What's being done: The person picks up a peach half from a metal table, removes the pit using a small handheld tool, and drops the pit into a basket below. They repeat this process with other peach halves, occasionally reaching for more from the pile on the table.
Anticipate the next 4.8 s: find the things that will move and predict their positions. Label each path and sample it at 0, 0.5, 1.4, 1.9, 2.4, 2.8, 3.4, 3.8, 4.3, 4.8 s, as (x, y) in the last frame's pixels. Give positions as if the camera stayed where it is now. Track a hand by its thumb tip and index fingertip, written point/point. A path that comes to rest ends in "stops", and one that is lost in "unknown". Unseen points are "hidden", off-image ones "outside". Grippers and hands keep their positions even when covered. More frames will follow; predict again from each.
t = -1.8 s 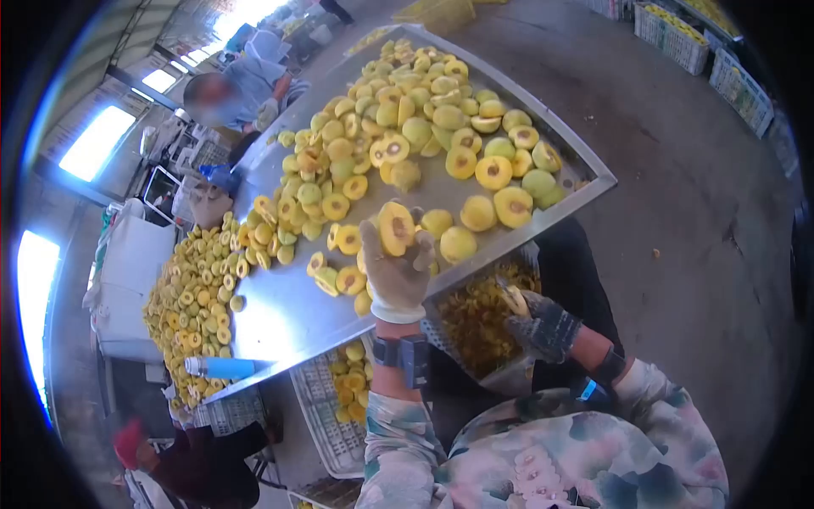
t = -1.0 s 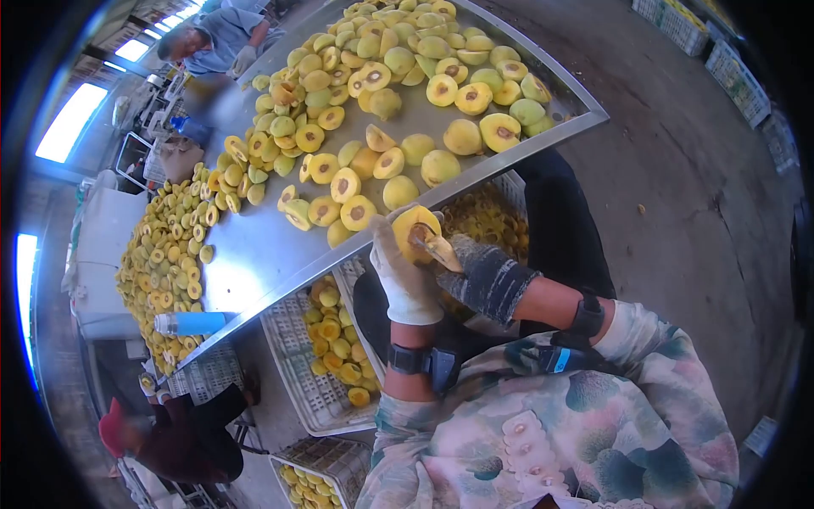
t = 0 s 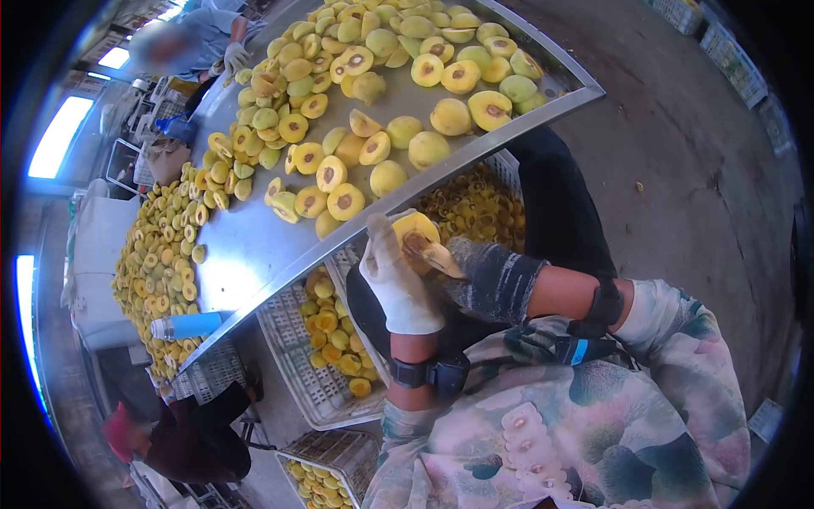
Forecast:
wooden-handled pitting tool: (439, 257) (434, 310) (476, 254) (422, 235) (418, 246) (438, 263) (448, 273) (477, 252) (479, 258) (433, 244)
yellow peach half: (310, 201) (310, 201) (307, 198) (358, 216) (397, 233) (419, 240) (418, 239) (331, 306) hidden hidden
left hand: (374, 222)/(400, 216) (381, 214)/(417, 209) (349, 200)/(325, 187) (334, 199)/(340, 191) (351, 215)/(385, 201) (382, 214)/(415, 208) (374, 212)/(413, 207) (309, 284)/(311, 279) (340, 220)/(330, 204) (284, 212)/(306, 185)
right hand: (435, 281)/(418, 260) (445, 321)/(430, 322) (478, 279)/(473, 279) (423, 268)/(416, 239) (418, 275)/(416, 254) (447, 288)/(429, 281) (469, 274)/(446, 286) (473, 276)/(474, 277) (485, 294)/(478, 287) (438, 277)/(432, 270)

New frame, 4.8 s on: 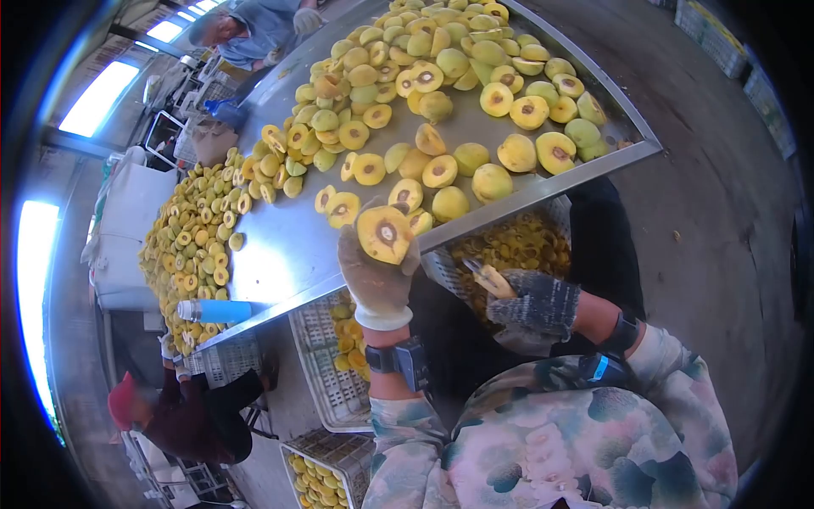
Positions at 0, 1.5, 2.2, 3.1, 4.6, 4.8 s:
wooden-handled pitting tool: (491, 280) (481, 319) (517, 288) (489, 277) (524, 281) (474, 282)
yellow peach half: (384, 235) (444, 273) hidden hidden hidden hidden
yellow peach half: (418, 223) (418, 223) (419, 221) (451, 249) (397, 292) (437, 290)
left hand: (350, 228)/(374, 203) (406, 245)/(436, 239) (422, 223)/(396, 224) (449, 248)/(439, 225) (361, 283)/(389, 261) (436, 286)/(428, 265)
right hand: (492, 312)/(485, 304) (501, 336)/(481, 337) (511, 311)/(508, 309) (482, 311)/(479, 299) (516, 308)/(514, 295) (471, 310)/(466, 280)

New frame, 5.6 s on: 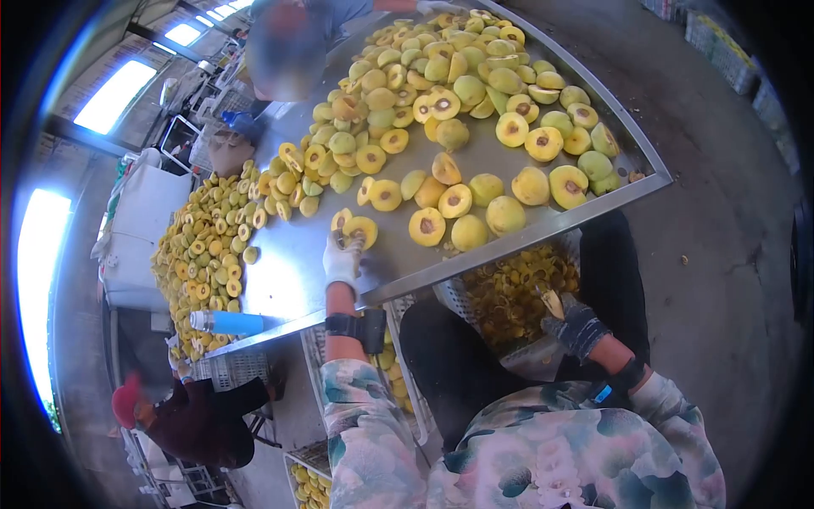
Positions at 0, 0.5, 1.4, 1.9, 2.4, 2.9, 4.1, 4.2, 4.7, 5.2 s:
wooden-handled pitting tool: (552, 303) (505, 297) (485, 332) (506, 345) (504, 340) (505, 335) (508, 349) (506, 349) (529, 325) (532, 326)
yellow peach half: (360, 233) (372, 256) (466, 323) (485, 337) (482, 330) (487, 313) (503, 320) (498, 318) (392, 338) hidden
left hand: (358, 233)/(342, 232) (340, 252)/(364, 225) (444, 307)/(455, 294) (489, 299)/(501, 310) (461, 301)/(496, 302) (470, 297)/(475, 289) (485, 310)/(505, 290) (477, 309)/(501, 290) (370, 331)/(377, 317) (392, 242)/(363, 230)
right hand: (542, 323)/(553, 301) (502, 327)/(506, 301) (487, 359)/(482, 333) (511, 376)/(508, 360) (505, 371)/(501, 369) (502, 361)/(497, 362) (527, 359)/(511, 369) (526, 361)/(509, 370) (528, 339)/(522, 346) (530, 356)/(524, 353)

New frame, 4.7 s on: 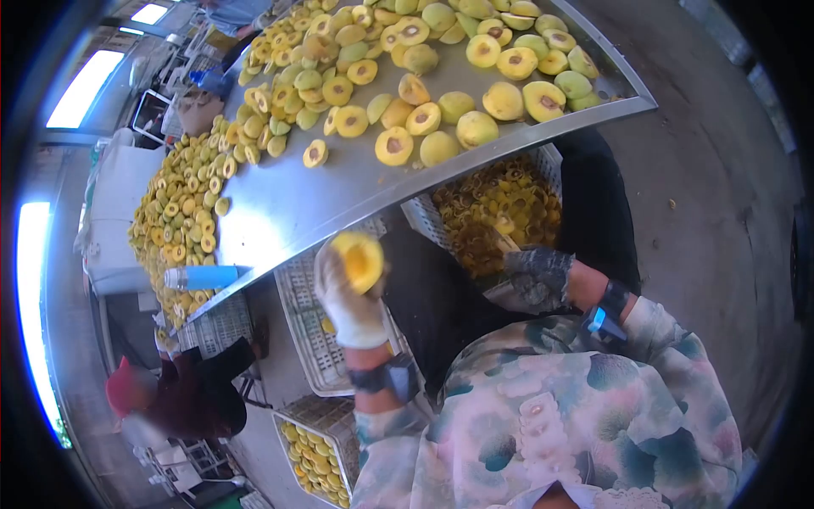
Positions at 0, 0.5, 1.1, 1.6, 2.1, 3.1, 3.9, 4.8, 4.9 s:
wooden-handled pitting tool: (507, 246) (511, 247) (500, 212) (457, 227) (457, 240) (470, 265) (513, 249) (497, 226) (485, 233)
yellow peach half: (394, 146) (394, 146) (346, 167) (410, 205) (434, 218) (461, 233) hidden hidden hidden
yellow peach half: (439, 149) (439, 149) (439, 149) (439, 149) (439, 149) (439, 149) (439, 148) (404, 183) (413, 194)
left hand: (332, 252)/(341, 240) (356, 163)/(326, 154) (333, 160)/(333, 152) (374, 188)/(398, 166) (375, 200)/(420, 183) (435, 191)/(470, 206) (426, 154)/(390, 145) (350, 178)/(410, 150) (365, 188)/(419, 161)
right hand: (508, 261)/(502, 269) (511, 280)/(505, 277) (495, 231)/(492, 236) (454, 267)/(451, 249) (456, 269)/(464, 247) (493, 276)/(474, 289) (512, 279)/(508, 280) (494, 258)/(491, 254) (483, 266)/(478, 259)

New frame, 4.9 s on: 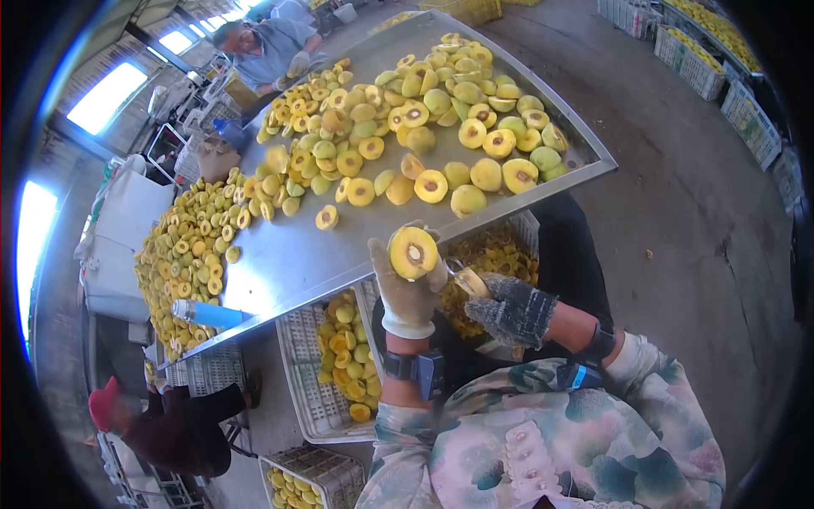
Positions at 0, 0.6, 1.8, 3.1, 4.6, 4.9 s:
wooden-handled pitting tool: (468, 281) (463, 286) (461, 287) (500, 297) (453, 292) (457, 299)
yellow peach half: (413, 252) (433, 265) (422, 264) hidden hidden hidden
small yellow peach half: (327, 218) (327, 218) (327, 218) (327, 218) (432, 273) (443, 278)
left hand: (376, 245)/(418, 227) (404, 265)/(430, 241) (411, 258)/(414, 233) (305, 245)/(281, 242) (390, 255)/(424, 247) (411, 258)/(434, 256)
right hand: (466, 306)/(463, 302) (457, 312)/(453, 300) (461, 320)/(450, 313) (496, 316)/(495, 325) (450, 318)/(455, 307) (449, 324)/(449, 308)

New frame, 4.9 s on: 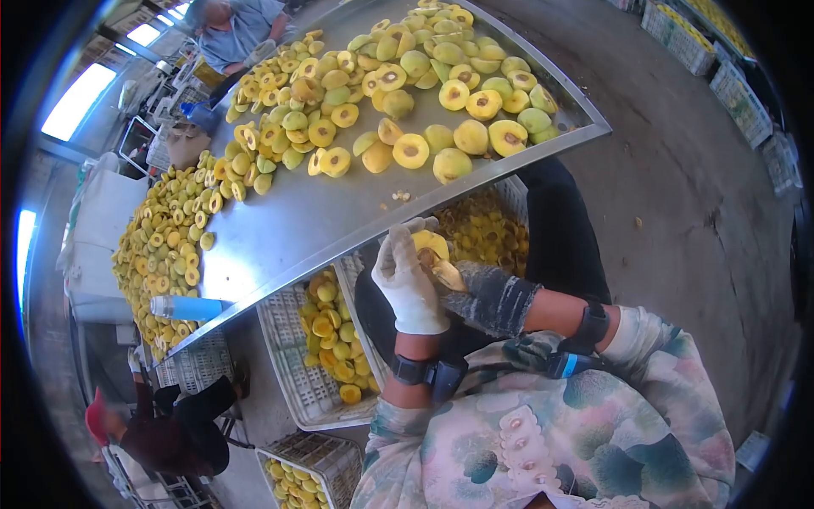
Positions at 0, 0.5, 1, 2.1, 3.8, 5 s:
wooden-handled pitting tool: (445, 272) (451, 292) (487, 261) (454, 239) (466, 230) (461, 253)
small yellow peach half: (430, 249) (447, 264) (308, 293) hidden hidden hidden
yellow peach half: (336, 162) (336, 162) (336, 162) (374, 209) (452, 256) (460, 253)
left hand: (393, 229)/(418, 226) (416, 236)/(449, 239) (313, 285)/(298, 278) (332, 191)/(369, 184) (442, 237)/(447, 225) (470, 241)/(456, 219)
right hand: (438, 300)/(437, 282) (465, 308)/(454, 316) (487, 275)/(483, 284) (452, 266)/(447, 264) (448, 257)/(448, 246) (454, 279)/(449, 256)

